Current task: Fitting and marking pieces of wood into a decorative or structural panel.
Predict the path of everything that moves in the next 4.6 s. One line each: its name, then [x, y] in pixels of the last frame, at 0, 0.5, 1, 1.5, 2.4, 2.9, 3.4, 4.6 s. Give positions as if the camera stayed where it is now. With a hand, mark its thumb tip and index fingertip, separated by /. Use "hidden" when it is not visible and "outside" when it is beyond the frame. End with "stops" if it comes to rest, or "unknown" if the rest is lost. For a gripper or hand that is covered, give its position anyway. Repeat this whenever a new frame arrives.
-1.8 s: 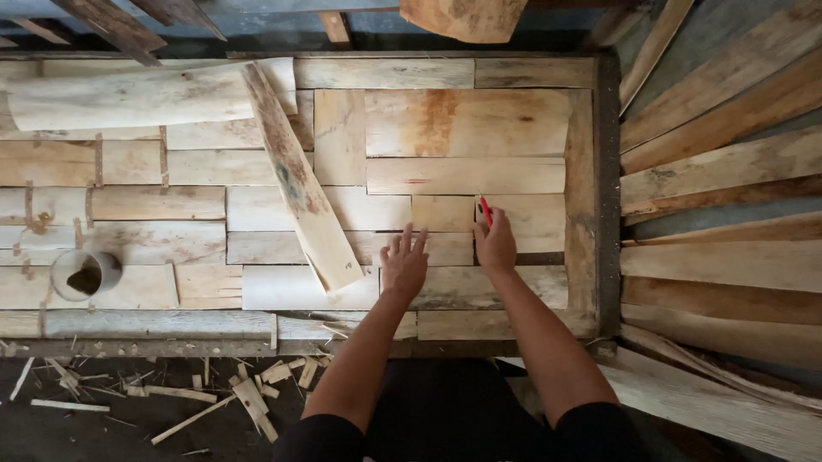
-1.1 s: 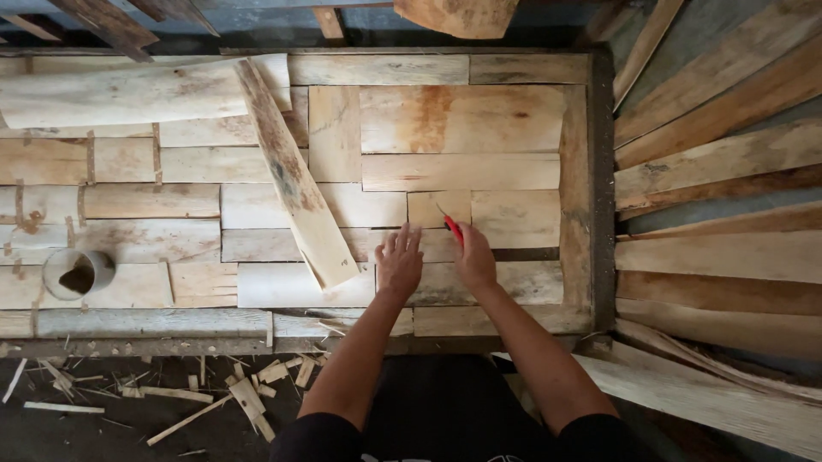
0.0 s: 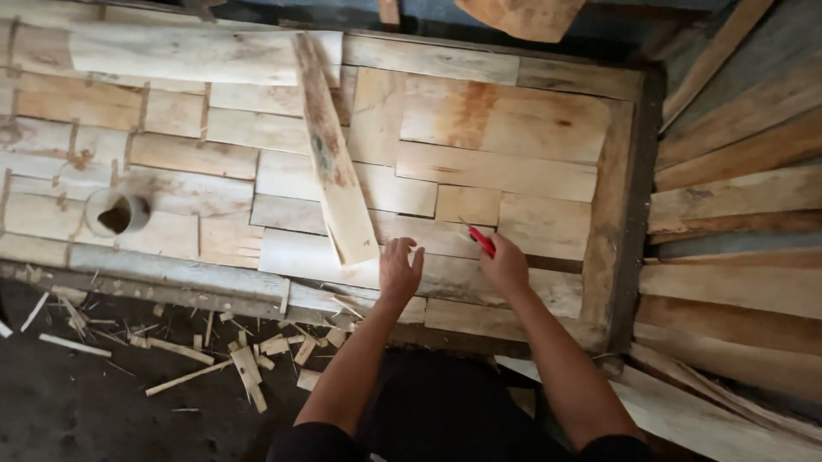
red utility knife: [482, 240] [422, 245] [389, 226] [385, 209] [415, 210] [401, 211] [425, 229] [595, 273]
long tapered stained veneer strip: [330, 157] [330, 157] [308, 159] [302, 156] [271, 187] [253, 199] [260, 234] [464, 260]
small thin wooden stick: hidden [389, 221] [300, 208] stops
left hand: [421, 250]/[413, 244] [392, 242]/[388, 242] [307, 230]/[307, 218] [327, 230]/[322, 210] [311, 217]/[312, 215] [291, 225]/[289, 243] [307, 217]/[292, 204] [477, 249]/[465, 247]
right hand: [482, 248]/[488, 243] [416, 252]/[425, 254] [381, 230]/[389, 231] [371, 221]/[380, 219] [403, 211]/[403, 215] [387, 219]/[391, 222] [410, 236]/[415, 235] [581, 273]/[588, 276]

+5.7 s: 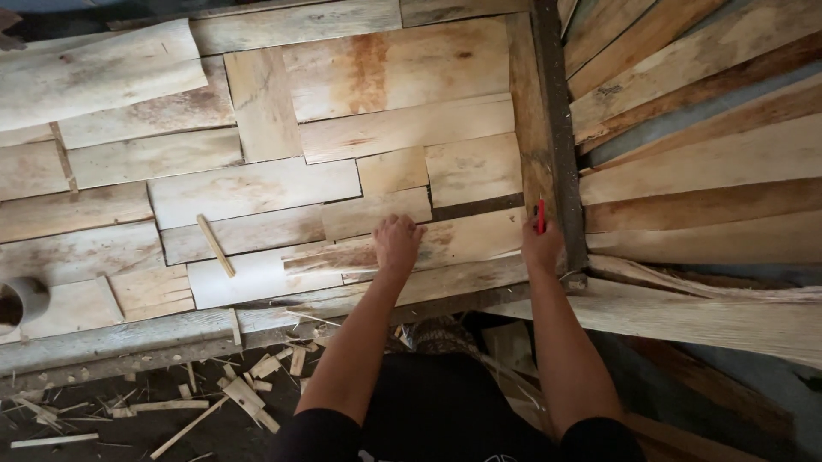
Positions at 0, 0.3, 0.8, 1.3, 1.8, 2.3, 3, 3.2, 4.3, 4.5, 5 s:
red utility knife: [541, 217] [540, 217] [492, 209] [432, 216] [434, 216] [434, 217] [429, 220] [434, 221] [546, 217] [541, 217] [456, 234]
left hand: [423, 229]/[413, 229] [424, 230]/[404, 200] [427, 230]/[409, 200] [428, 232]/[402, 198] [429, 230]/[404, 200] [426, 231]/[406, 202] [428, 230]/[410, 202] [427, 229]/[410, 203] [429, 229]/[408, 207] [428, 228]/[407, 211] [428, 226]/[418, 224]
right hand: [530, 218]/[537, 225] [530, 218]/[536, 224] [487, 212]/[494, 196] [442, 227]/[433, 210] [446, 228]/[441, 212] [445, 226]/[439, 213] [443, 231]/[434, 215] [446, 235]/[440, 214] [540, 221]/[550, 211] [535, 225]/[548, 208] [460, 255]/[463, 225]

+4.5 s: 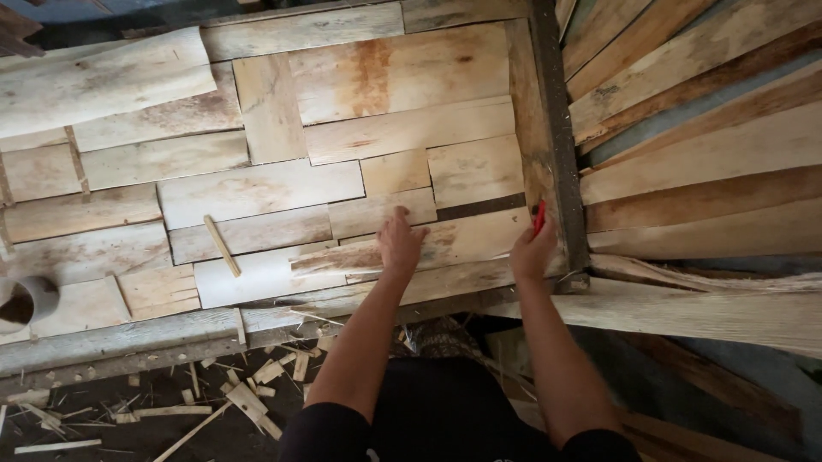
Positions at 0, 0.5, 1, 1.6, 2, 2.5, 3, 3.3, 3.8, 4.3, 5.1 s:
red utility knife: [539, 218] [454, 236] [453, 238] [446, 241] [443, 241] [441, 241] [441, 243] [443, 247] [449, 260] [461, 264] [280, 244]
long tapered stained veneer strip: [412, 248] [413, 246] [412, 245] [412, 243] [412, 243] [412, 244] [412, 245] [412, 244] [413, 244] [413, 252] [240, 248]
left hand: [427, 230]/[406, 213] [427, 228]/[417, 226] [426, 228]/[418, 228] [426, 227]/[418, 227] [427, 226]/[416, 224] [426, 227]/[416, 226] [425, 228]/[415, 226] [426, 227]/[415, 225] [427, 226]/[415, 223] [423, 232]/[419, 235] [237, 223]/[238, 226]
right hand: [533, 226]/[546, 209] [458, 256]/[462, 226] [458, 258]/[461, 227] [451, 264]/[455, 230] [444, 267]/[453, 232] [444, 267]/[451, 230] [444, 267]/[451, 232] [444, 269]/[452, 237] [449, 284]/[456, 250] [462, 285]/[469, 252] [291, 260]/[280, 228]

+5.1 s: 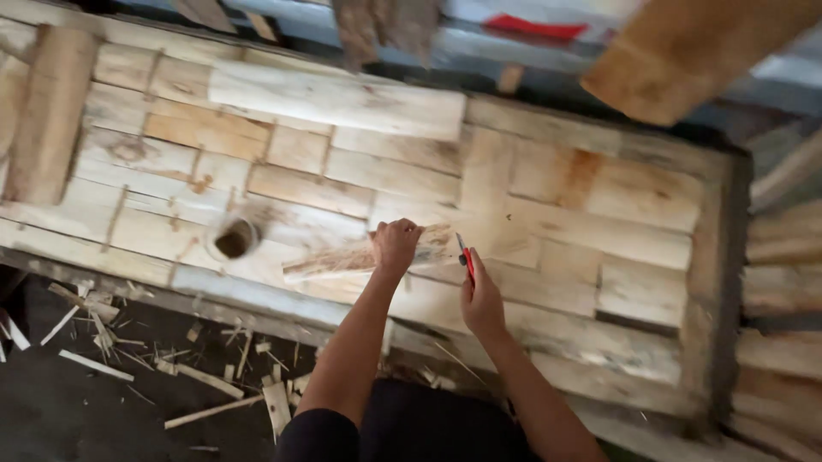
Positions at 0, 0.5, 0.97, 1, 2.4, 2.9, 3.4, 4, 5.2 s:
red utility knife: [466, 261] [388, 201] [398, 192] [399, 192] [387, 181] [387, 180] [388, 187] [391, 201] [386, 177]
long tapered stained veneer strip: [411, 249] [357, 208] [360, 193] stops
left hand: [422, 229]/[416, 231] [366, 188]/[362, 193] [377, 171]/[372, 175] [377, 170]/[372, 173] [377, 199]/[375, 178] stops
right hand: [468, 278]/[474, 249] [388, 215]/[394, 186] [399, 207]/[406, 179] [400, 207]/[406, 179] [391, 202]/[391, 170] [390, 200]/[393, 169] [392, 207]/[393, 177] [390, 223]/[394, 190] [390, 192]/[390, 164]

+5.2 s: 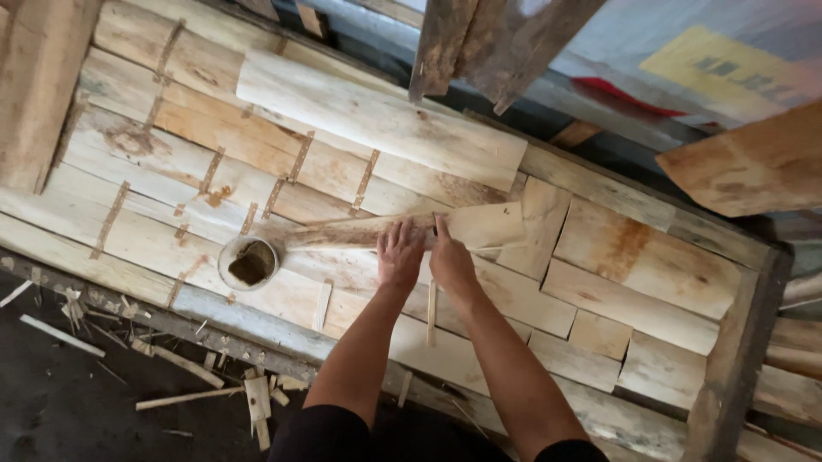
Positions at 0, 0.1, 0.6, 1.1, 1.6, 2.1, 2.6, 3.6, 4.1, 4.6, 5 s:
red utility knife: [435, 228] [435, 231] [439, 250] [436, 230] [438, 250] [454, 205] [451, 199] [433, 225] [453, 235] [406, 258] [402, 256]
long tapered stained veneer strip: [402, 231] [403, 231] [402, 231] [401, 231] [402, 232] [401, 230] [404, 230] [380, 214] stops
left hand: [421, 251]/[422, 227] [420, 250]/[423, 229] [419, 248]/[421, 226] [421, 250]/[422, 228] [420, 250]/[422, 228] [422, 245]/[421, 226] [424, 250]/[422, 226] [392, 264]/[380, 238] [382, 268]/[368, 247] [396, 273]/[388, 250] [390, 279]/[387, 249]
right hand: [438, 246]/[441, 215] [439, 251]/[441, 217] [437, 276]/[445, 237] [439, 244]/[441, 216] [441, 276]/[444, 238] [458, 216]/[462, 207] [458, 210]/[459, 198] [415, 241]/[424, 237] [438, 245]/[448, 244] [413, 277]/[410, 249] [411, 277]/[407, 245]

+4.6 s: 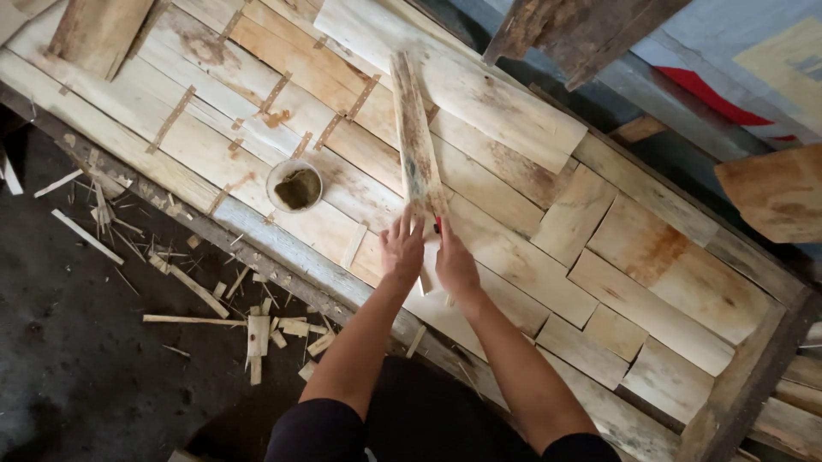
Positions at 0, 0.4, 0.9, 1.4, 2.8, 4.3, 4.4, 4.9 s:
red utility knife: [438, 225] [434, 222] [433, 220] [432, 219] [440, 250] [464, 319] [472, 308] [469, 269]
narrow pale veneer offcut: hidden hidden hidden hidden hidden [443, 250] [445, 248] [452, 236]
left hand: [423, 240]/[420, 215] [416, 244]/[419, 214] [417, 240]/[419, 215] [418, 239]/[421, 212] [424, 239]/[422, 213] [424, 239]/[420, 214] [422, 242]/[417, 213] [409, 235]/[391, 214]
right hand: [441, 245]/[444, 216] [439, 245]/[443, 212] [439, 244]/[441, 209] [438, 240]/[438, 207] [443, 274]/[450, 240] [463, 336]/[474, 307] [466, 318]/[474, 299] [460, 277]/[472, 279]

